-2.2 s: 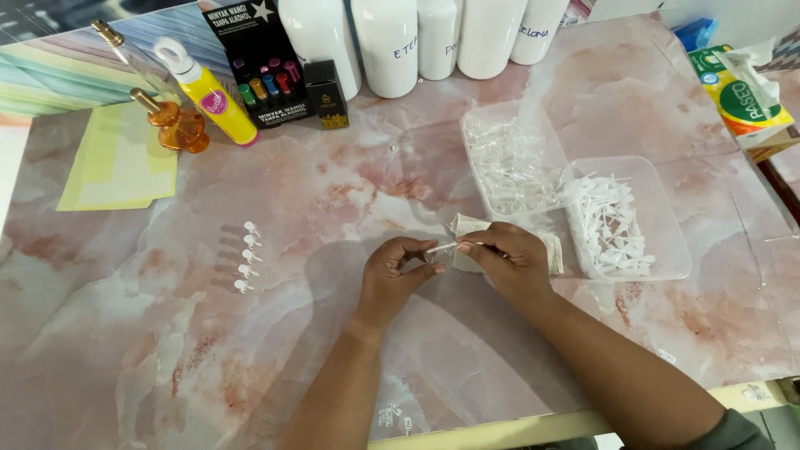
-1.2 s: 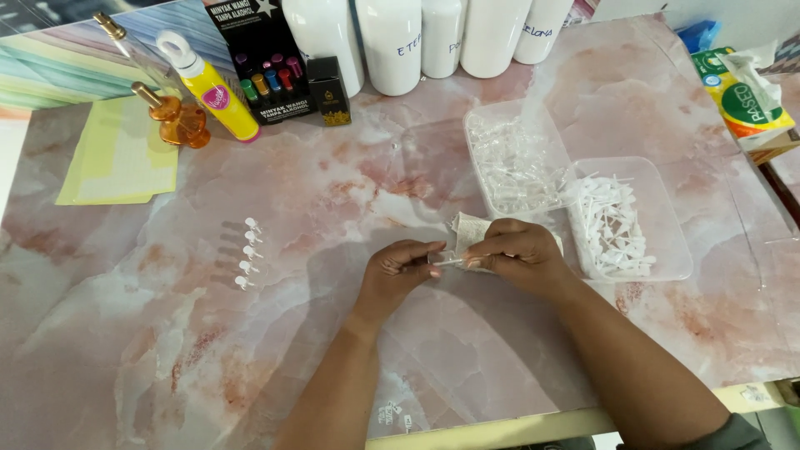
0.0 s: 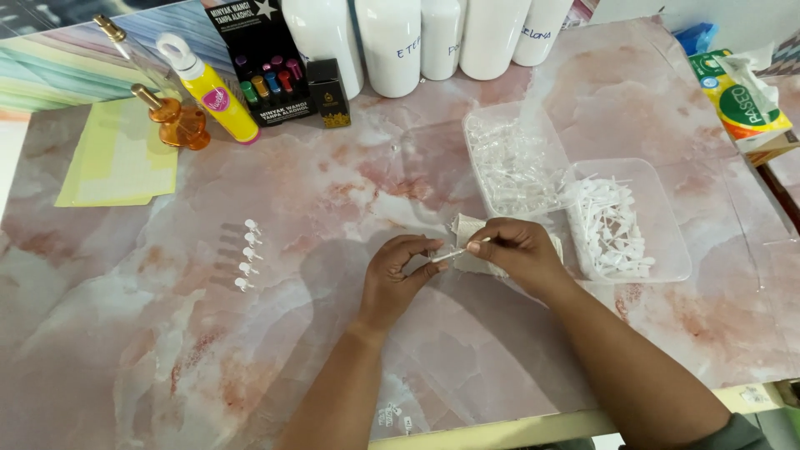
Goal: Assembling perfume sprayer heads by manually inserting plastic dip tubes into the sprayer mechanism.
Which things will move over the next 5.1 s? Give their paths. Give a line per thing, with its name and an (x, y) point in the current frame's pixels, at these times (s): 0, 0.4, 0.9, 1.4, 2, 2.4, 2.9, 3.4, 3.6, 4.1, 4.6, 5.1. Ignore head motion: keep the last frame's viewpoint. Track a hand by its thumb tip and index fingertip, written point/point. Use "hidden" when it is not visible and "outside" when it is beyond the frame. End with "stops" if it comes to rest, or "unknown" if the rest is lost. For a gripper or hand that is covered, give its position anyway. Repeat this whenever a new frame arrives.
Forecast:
left hand: (444, 263)/(440, 240) (447, 270)/(443, 246) (436, 263)/(430, 242) (435, 263)/(431, 245) (432, 260)/(429, 243) (433, 260)/(429, 245) (444, 262)/(439, 241) (448, 267)/(445, 239) (441, 261)/(442, 251) (426, 249)/(428, 281) (433, 255)/(433, 278) (447, 258)/(444, 239)
right hand: (468, 247)/(468, 245) (479, 223)/(471, 239) (472, 230)/(462, 242) (477, 225)/(467, 235) (468, 239)/(461, 236) (471, 231)/(462, 241) (471, 243)/(462, 235) (464, 239)/(457, 244) (466, 239)/(462, 242) (474, 229)/(464, 247) (465, 235)/(456, 256) (473, 247)/(467, 249)

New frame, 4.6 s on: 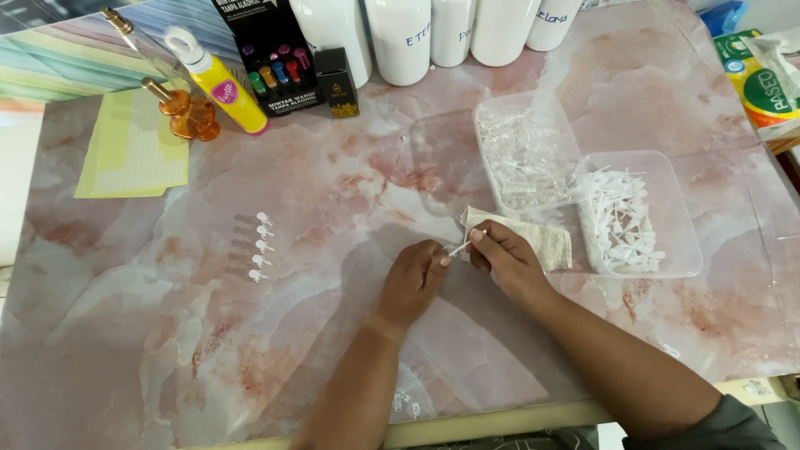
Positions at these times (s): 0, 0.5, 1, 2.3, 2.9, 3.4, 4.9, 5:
white cotton swab: (465, 245) (468, 253) (457, 240) (461, 248) (459, 248) (470, 262) (471, 253) (474, 252)
small clear vial: (446, 255) (451, 252) (432, 246) (445, 250) (445, 252) (455, 263) (461, 257) (461, 256)
left hand: (442, 249)/(441, 271) (456, 252)/(453, 234) (443, 247)/(429, 239) (454, 254)/(444, 240) (458, 259)/(446, 241) (465, 269)/(452, 253) (470, 264)/(472, 244) (466, 263)/(468, 242)
right hand: (474, 229)/(465, 249) (482, 241)/(476, 242) (475, 236)/(466, 238) (475, 243)/(473, 246) (475, 238)/(468, 253) (472, 251)/(471, 258) (472, 249)/(481, 250) (476, 246)/(484, 247)

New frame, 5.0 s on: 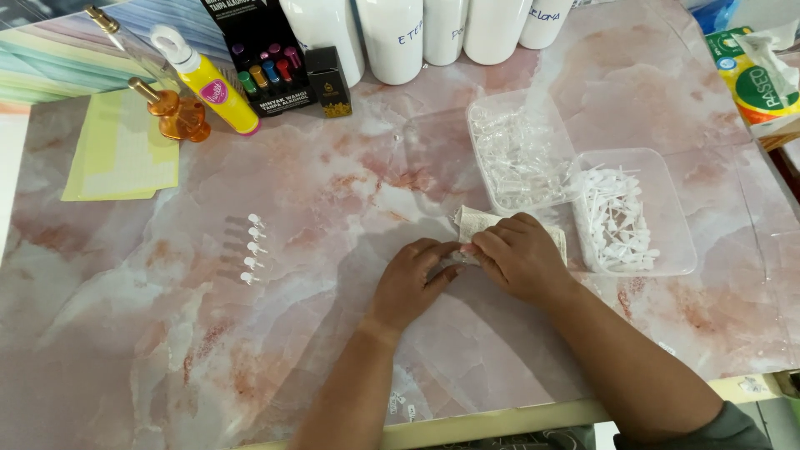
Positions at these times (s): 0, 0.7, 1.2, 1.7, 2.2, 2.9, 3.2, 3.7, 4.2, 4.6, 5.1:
white cotton swab: (468, 252) (471, 236) (467, 244) (459, 245) (462, 253) (466, 237) (469, 232) (453, 236) (461, 232) (467, 233) (460, 243)
small clear vial: (455, 256) (446, 249) (452, 254) (448, 249) (450, 252) (444, 248) (436, 241) (425, 233) (430, 234) (433, 238) (434, 241)
left hand: (460, 263)/(461, 242) (451, 256)/(447, 240) (446, 254)/(450, 244) (450, 253)/(452, 235) (450, 257)/(449, 235) (446, 249)/(445, 231) (440, 247)/(432, 226) (429, 240)/(425, 225) (435, 243)/(424, 225) (435, 242)/(430, 226) (435, 244)/(433, 229)
right hand: (470, 246)/(478, 247) (480, 220)/(475, 238) (469, 232)/(468, 243) (464, 248)/(461, 243) (464, 244)/(463, 245) (478, 225)/(471, 243) (486, 218)/(479, 234) (472, 232)/(468, 231) (474, 234)/(476, 228) (484, 233)/(480, 227) (476, 240)/(471, 236)

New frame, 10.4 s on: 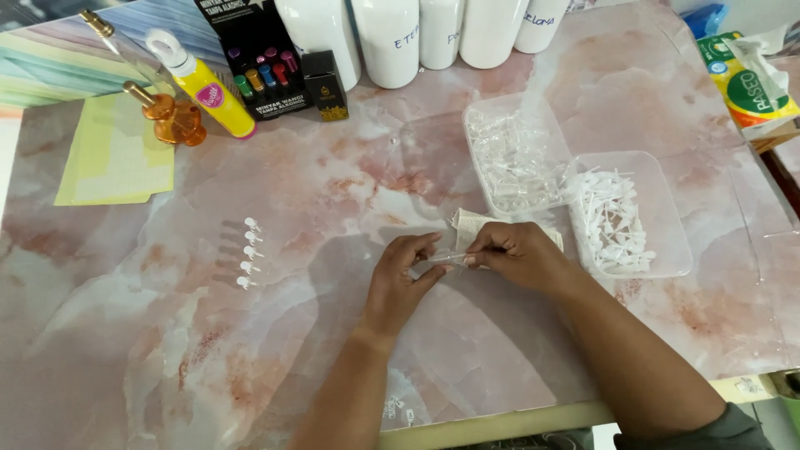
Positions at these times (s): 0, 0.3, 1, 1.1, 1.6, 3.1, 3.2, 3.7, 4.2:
white cotton swab: (458, 256) (456, 256) (443, 230) (430, 235) stops
small clear vial: (441, 257) (439, 257) (404, 225) (403, 228) (399, 226) (434, 244) (434, 247) (440, 245) (432, 251)
cream cloth: (508, 239) (508, 239) (508, 239) (508, 239) (502, 246) (444, 253) (445, 261) (457, 264) (454, 264)
left hand: (446, 264)/(440, 233) (447, 266)/(438, 238) (407, 234)/(400, 213) (408, 236)/(400, 215) (405, 234)/(398, 215) (443, 255)/(437, 228) stops
right hand: (469, 253)/(473, 252) (471, 255)/(474, 252) (459, 239)/(462, 232) (446, 243)/(453, 239) (485, 241)/(491, 227) (452, 249)/(443, 236) (451, 251)/(442, 239) (460, 244)/(450, 232) (452, 248)/(443, 236)

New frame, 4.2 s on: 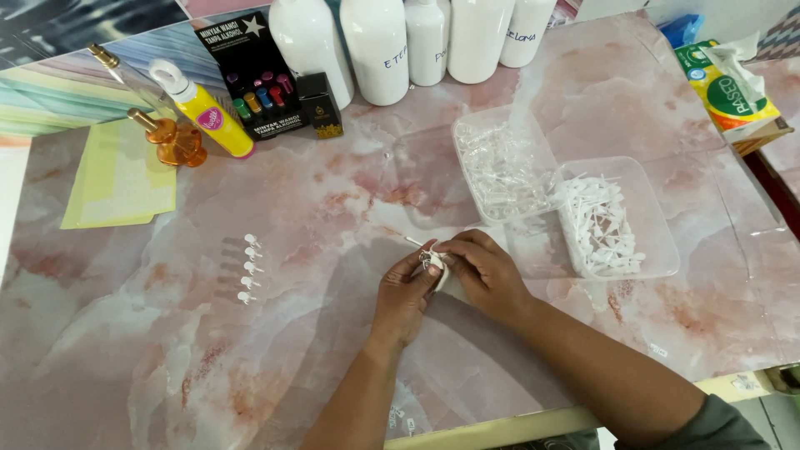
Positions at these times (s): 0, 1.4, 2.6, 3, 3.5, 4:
small clear vial: (428, 259) (435, 255) (430, 267) (452, 263) stops
cream cloth: (446, 270) (457, 268) (448, 270) (473, 270) (460, 290) (470, 284)
left hand: (442, 265)/(434, 242) (442, 269)/(402, 226) (443, 278)/(384, 229) (456, 277)/(413, 234) (453, 273)/(416, 237) (453, 268)/(408, 230)
right hand: (446, 255)/(436, 244) (449, 250)/(445, 240) (449, 267)/(439, 245) (456, 264)/(452, 249) (458, 255)/(454, 251) (461, 249)/(460, 244)

